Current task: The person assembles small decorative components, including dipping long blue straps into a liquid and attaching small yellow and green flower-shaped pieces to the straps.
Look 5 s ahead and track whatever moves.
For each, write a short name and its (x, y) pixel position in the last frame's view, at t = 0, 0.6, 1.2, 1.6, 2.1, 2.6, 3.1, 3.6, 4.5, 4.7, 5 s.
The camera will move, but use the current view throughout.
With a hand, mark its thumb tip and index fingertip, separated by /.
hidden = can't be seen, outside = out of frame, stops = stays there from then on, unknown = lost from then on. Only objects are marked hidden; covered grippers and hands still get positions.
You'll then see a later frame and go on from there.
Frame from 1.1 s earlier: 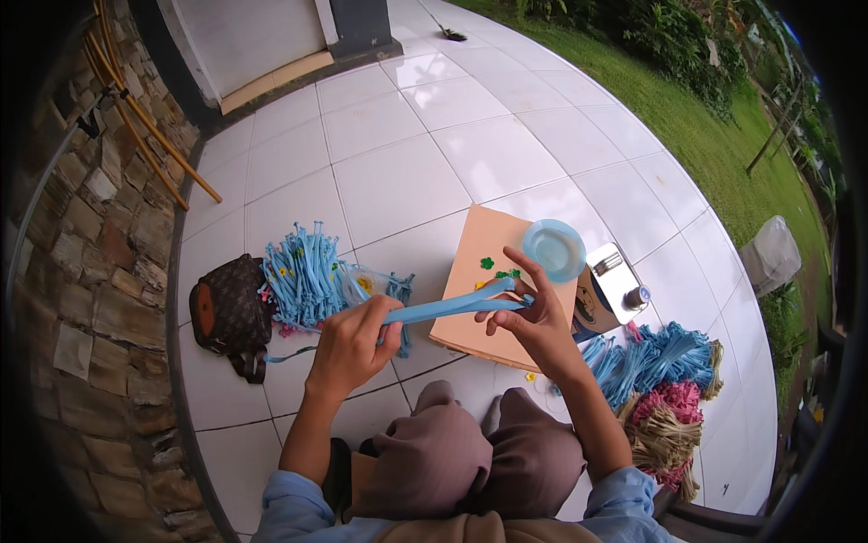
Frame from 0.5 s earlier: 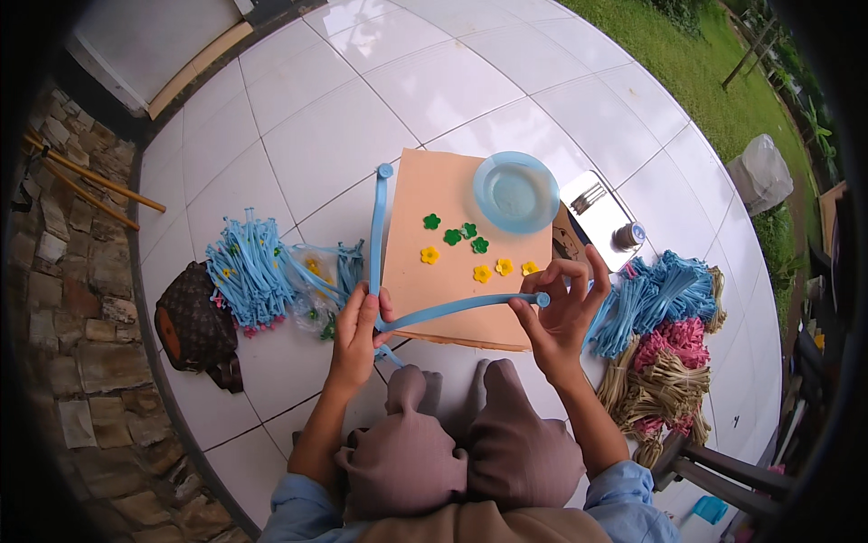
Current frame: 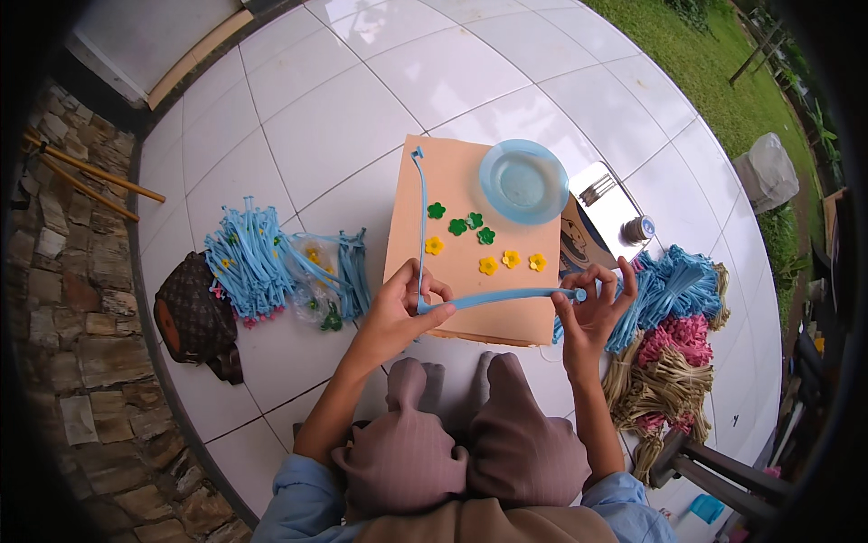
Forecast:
light blue V-shaped sandal strap: (423, 307) (427, 299) (420, 302) (406, 325) (373, 322) (415, 309) (414, 298) (428, 321) (453, 325) stops
small yellow flower piece: (488, 266) (488, 266) (489, 266) (523, 261) (512, 331) (465, 313) (463, 300) (526, 291) (497, 280) (487, 272) (487, 268)
left hand: (451, 308)/(426, 290) (456, 305)/(432, 289) (453, 308)/(428, 294) (448, 330)/(419, 314) (426, 312)/(381, 329) (456, 294)/(423, 299) (450, 279)/(411, 288) (447, 287)/(433, 298) (482, 308)/(469, 313) (478, 311)/(469, 313) (478, 315)/(463, 315)
right hand: (552, 295)/(617, 256) (513, 312)/(529, 259) (497, 277)/(491, 242) (524, 278)/(556, 229) (511, 339)/(606, 287) (469, 323)/(511, 288) (475, 318)/(480, 306) (526, 299)/(579, 242) (509, 274)/(521, 248) (504, 276)/(516, 249) (500, 273)/(524, 249)

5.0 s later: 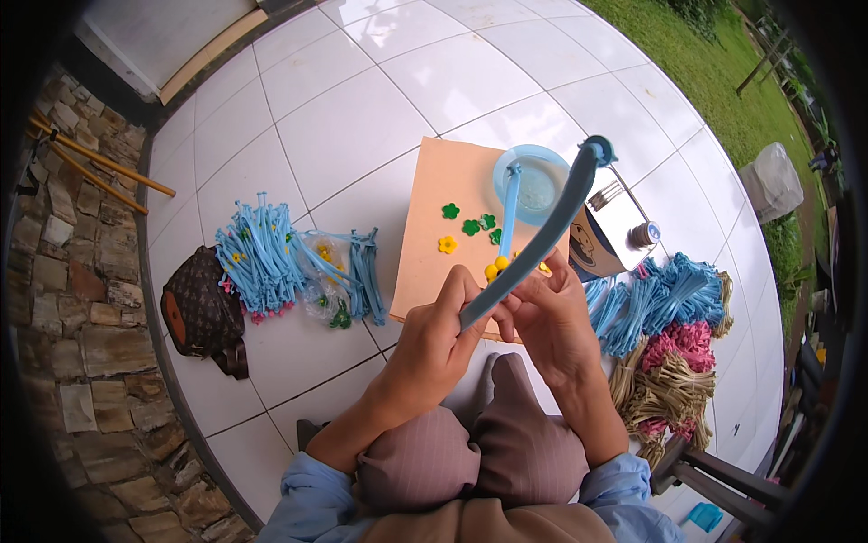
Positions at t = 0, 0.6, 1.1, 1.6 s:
light blue V-shaped sandal strap: (467, 320) (461, 311) (462, 298) (440, 298)
small yellow flower piece: (502, 263) (490, 261) (480, 261) (470, 260)
left hand: (491, 308)/(478, 308) (484, 295)/(471, 293) (481, 281)/(478, 269) (461, 278)/(443, 288)
right hand: (514, 268)/(536, 247) (500, 266)/(523, 242) (487, 249)/(549, 196) (491, 247)/(527, 171)

